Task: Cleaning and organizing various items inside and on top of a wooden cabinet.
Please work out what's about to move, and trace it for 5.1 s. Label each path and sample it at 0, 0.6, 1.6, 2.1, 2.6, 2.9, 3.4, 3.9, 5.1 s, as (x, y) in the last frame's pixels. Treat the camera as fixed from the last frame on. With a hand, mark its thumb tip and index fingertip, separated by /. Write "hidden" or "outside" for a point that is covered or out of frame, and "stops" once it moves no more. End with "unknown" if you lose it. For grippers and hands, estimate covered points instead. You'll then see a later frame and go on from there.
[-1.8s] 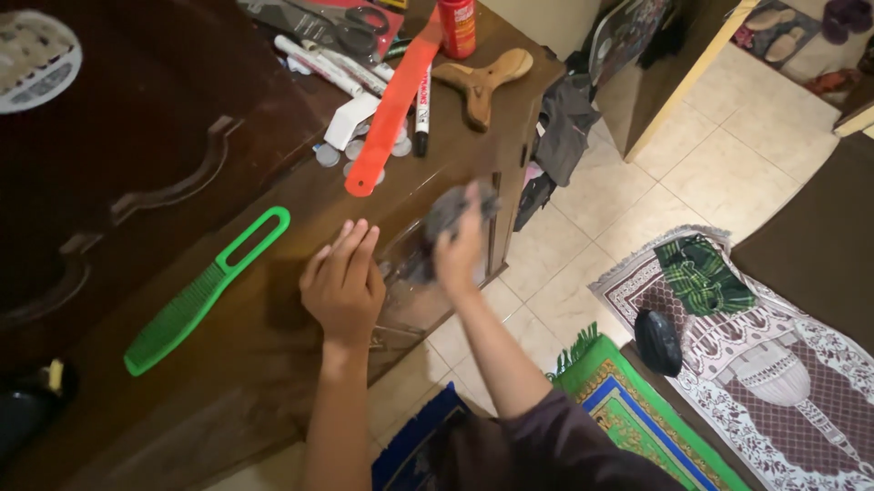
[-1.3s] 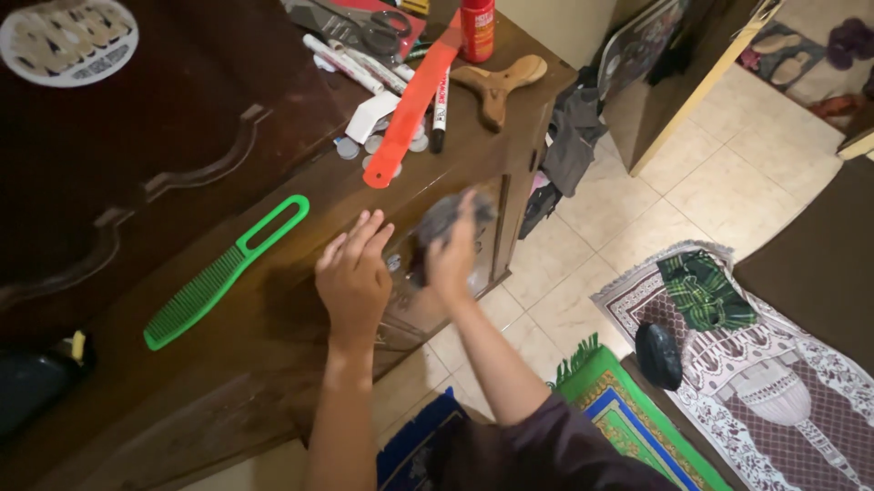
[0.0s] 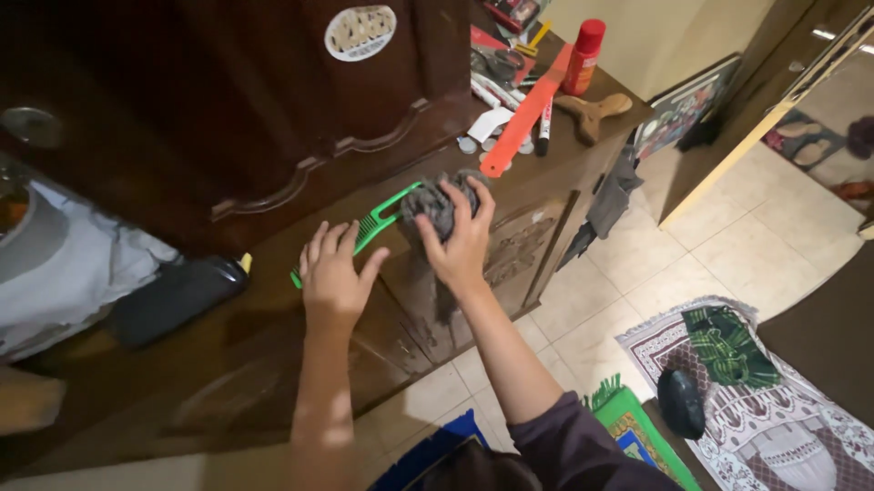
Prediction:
gray checked cloth: (437, 205) (413, 201) (404, 214) (396, 248) (417, 254) (433, 251) (510, 235) (590, 194) (592, 164)
green comb: (358, 235) (300, 289) (299, 257) (313, 259) (327, 257) (315, 254) stops
left hand: (382, 251)/(353, 221) (294, 307)/(291, 286) (283, 277)/(286, 260) (304, 276)/(308, 258) (336, 271)/(330, 252) (399, 259)/(397, 240) (500, 228)/(512, 218) (558, 226)/(572, 215) (617, 162)/(627, 153)
right hand: (430, 210)/(451, 181) (422, 206)/(422, 172) (399, 216)/(408, 185) (402, 270)/(401, 238) (424, 272)/(417, 245) (440, 275)/(427, 253) (499, 263)/(499, 246) (590, 211)/(600, 179) (595, 143)/(585, 134)

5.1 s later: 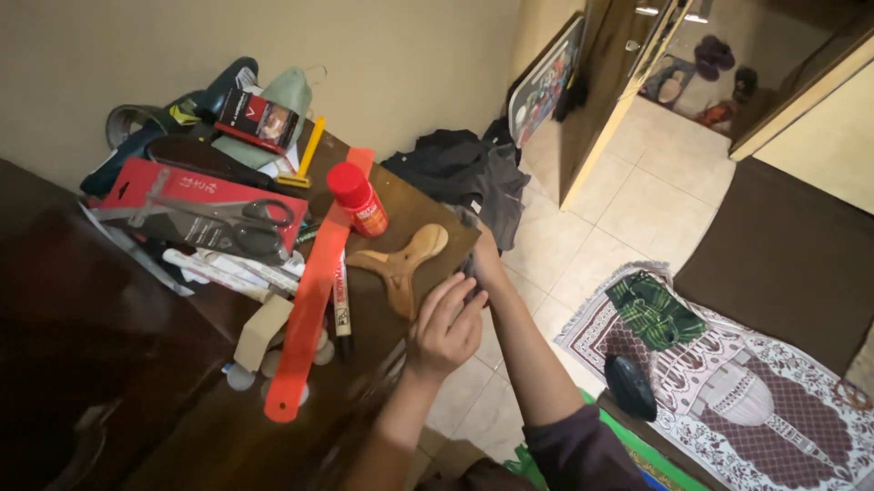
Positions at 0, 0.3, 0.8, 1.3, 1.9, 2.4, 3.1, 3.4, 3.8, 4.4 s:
gray checked cloth: (470, 245) (465, 238) (435, 231) (439, 215) (442, 211) (464, 204) (451, 199) (452, 198) (422, 200) (421, 238)
three-pronged wooden massager: (399, 267) (399, 267) (399, 267) (399, 267) (399, 267) (399, 267) (404, 231) (400, 231) (341, 252) (288, 351)
left hand: (474, 304)/(481, 295) (475, 300)/(481, 290) (497, 264)/(510, 260) (515, 225)/(513, 216) (518, 217)/(512, 207) (506, 222)/(502, 206) (423, 245)/(408, 220) (409, 243)/(407, 219) (360, 269)/(352, 249) (307, 350)/(295, 339)
right hand: (465, 223)/(452, 212) (471, 228)/(459, 215) (435, 235)/(424, 225) (421, 203)/(394, 185) (458, 212)/(441, 199) (463, 207)/(455, 197) (443, 170)/(453, 163) (440, 176)/(451, 165) (422, 234)/(409, 204) (423, 235)/(429, 214)

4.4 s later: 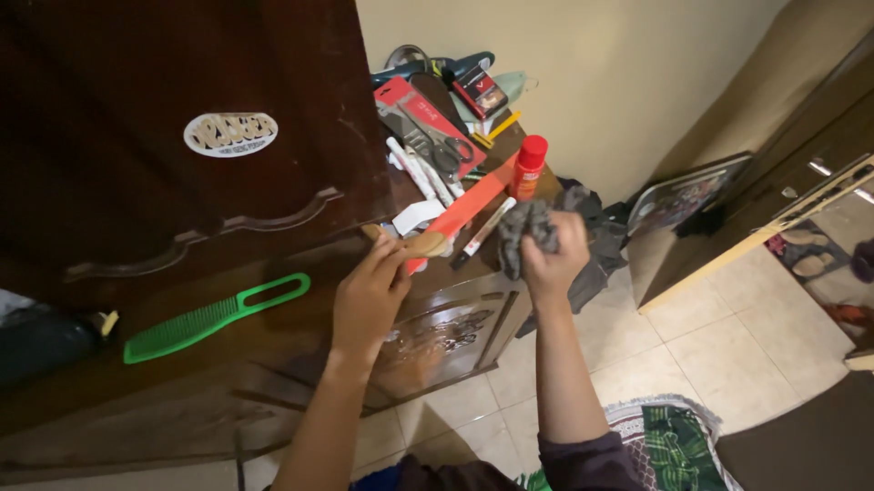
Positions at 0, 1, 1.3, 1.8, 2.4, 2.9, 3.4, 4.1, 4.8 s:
gray checked cloth: (527, 235) (316, 177) (317, 195) (292, 212) (221, 218) (172, 242) (109, 260) (152, 227) (145, 234)
green comb: (216, 316) (216, 316) (216, 316) (216, 316) (216, 316) (216, 316) (177, 333) (224, 353) (12, 411)
three-pronged wooden massager: (406, 245) (361, 268) (343, 279) stops
left hand: (403, 263)/(402, 248) (364, 286)/(364, 273) (345, 286)/(340, 270) (301, 280)/(293, 270) (240, 292)/(235, 280) (185, 309)/(174, 300) (167, 325)/(155, 321) (202, 380)/(193, 349) outside
right hand: (530, 234)/(546, 219) (312, 201)/(333, 164) (314, 229)/(284, 220) (285, 236)/(252, 226) (213, 254)/(179, 249) (140, 285)/(115, 279) (86, 299)/(61, 295) (167, 246)/(131, 244) (173, 245)/(115, 242)

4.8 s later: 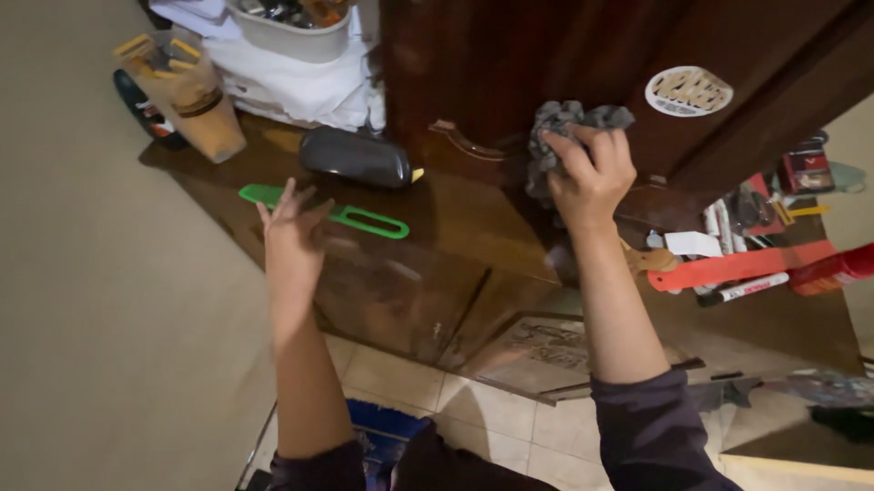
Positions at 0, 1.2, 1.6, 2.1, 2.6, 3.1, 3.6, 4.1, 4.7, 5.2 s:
gray checked cloth: (571, 139) (538, 213) (594, 234) (597, 242) (586, 242) stops
three-pronged wooden massager: (642, 259) (642, 259) (642, 259) (669, 272) (723, 253) stops
red spray can: (834, 270) (834, 270) (834, 270) (834, 270) (834, 270) outside outside stops
orange plastic ruler: (744, 266) (744, 266) (744, 266) (744, 266) (744, 266) (789, 256) (819, 256) outside stops
scissors in red and gray packaging: (755, 209) (755, 209) (755, 209) (755, 209) (755, 209) (755, 209) (755, 209) (767, 144) (727, 152) (733, 144)
left hand: (316, 228)/(332, 202) (488, 225)/(484, 211) (563, 259)/(577, 215) (593, 260)/(591, 218) (712, 290)/(743, 264) (801, 310)/(830, 286) (757, 259)/(766, 230) (739, 234)/(730, 209) (711, 204)/(702, 179) (708, 194)/(687, 157)
right hand: (562, 157)/(548, 135) (506, 239)/(517, 209) (568, 258)/(571, 217) (697, 254)/(700, 243) outside (851, 270)/outside outside (761, 181)/(800, 150) (727, 181)/(760, 157) (749, 168)/(765, 148)

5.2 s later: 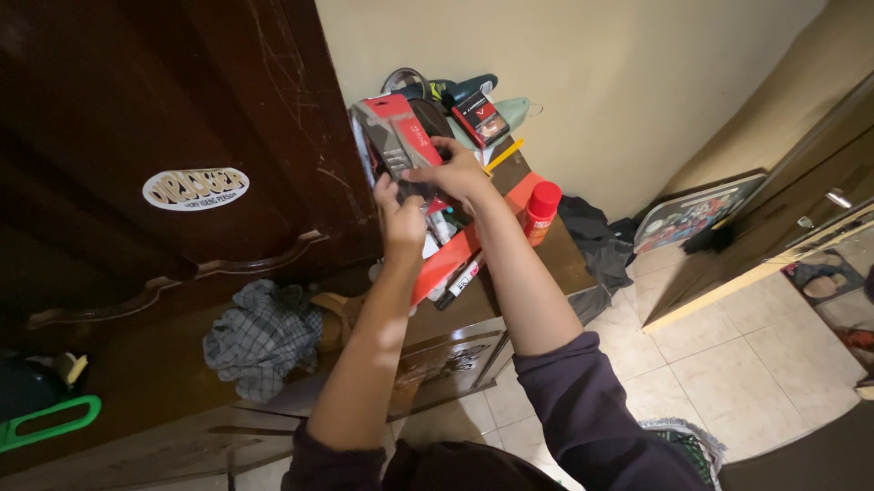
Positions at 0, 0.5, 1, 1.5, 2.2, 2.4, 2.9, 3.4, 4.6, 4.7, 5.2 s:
scissors in red and gray packaging: (403, 150) (399, 141) (398, 134) (410, 126) (457, 87) (472, 76) (477, 68) (507, 62) (485, 65) (480, 61) (408, 97)
white marker with black cap: hidden hidden (379, 148) (382, 142) (387, 162) (381, 157) (394, 132) (424, 122) (428, 151) (423, 149) (408, 192)
blue razor: hidden hidden hidden hidden (426, 181) (422, 176) (429, 151) (452, 130) (439, 132) (434, 131) (428, 181)
left hand: (416, 198)/(384, 173) (434, 198)/(384, 158) (415, 192)/(408, 184) (395, 172)/(405, 159) (406, 169)/(406, 155) (406, 167)/(401, 152) (426, 147)/(423, 138) (455, 147)/(441, 123) (446, 147)/(439, 138) (446, 143)/(430, 132) (434, 191)/(432, 191)
right hand: (406, 176)/(428, 142) (411, 169)/(427, 131) (419, 159)/(422, 135) (427, 147)/(427, 136) (457, 119)/(468, 106) (469, 111)/(488, 96) (470, 121)/(495, 106) (492, 116)/(522, 98) (485, 117)/(499, 98) (484, 114)/(497, 95) (427, 119)/(442, 81)

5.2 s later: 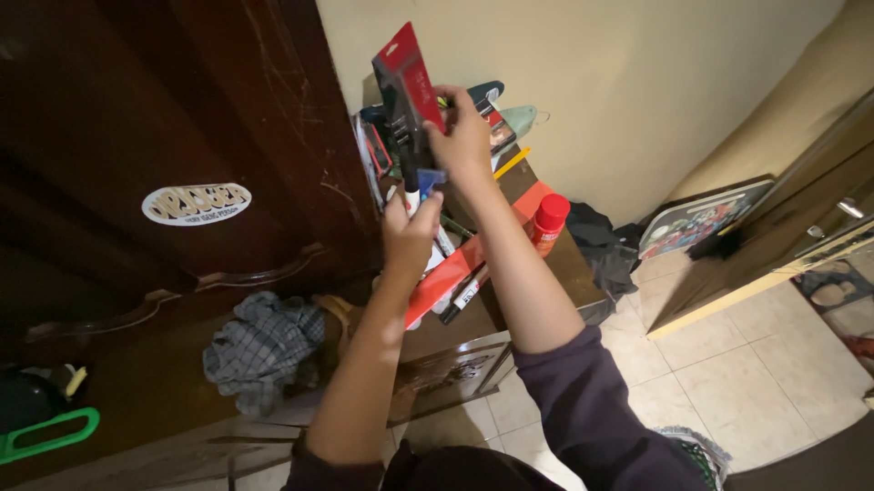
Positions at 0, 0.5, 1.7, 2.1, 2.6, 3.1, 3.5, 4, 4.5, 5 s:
scissors in red and gray packaging: (411, 104) (381, 135) (383, 124) stops
white marker with black cap: (411, 196) (417, 228) (381, 233) (370, 233) (400, 212) (396, 192) (401, 184) (407, 168) (395, 114) (362, 107)
blue razor: (430, 185) (437, 225) (405, 228) (400, 228) (424, 215) (426, 209) hidden hidden hidden (376, 92)
white marker with white cap: (444, 243) (444, 243) (444, 243) (433, 230) (420, 177) (422, 176) (412, 180) (426, 163) (402, 104) hidden
left hand: (437, 195)/(434, 195) (436, 240)/(441, 242) (411, 232)/(408, 242) (404, 225)/(409, 229) (424, 208)/(431, 201) (409, 177)/(434, 176) (428, 173)/(436, 175) (433, 164)/(429, 170) (420, 197)/(427, 189) (406, 203)/(427, 195)
right hand: (428, 125)/(442, 87) (392, 133)/(392, 104) (421, 189)/(429, 183) (425, 228)/(431, 205) (429, 180)/(422, 164) (430, 190)/(437, 179) (441, 205)/(442, 184) (436, 211)/(442, 152) (398, 142)/(415, 93) (373, 135)/(373, 91)

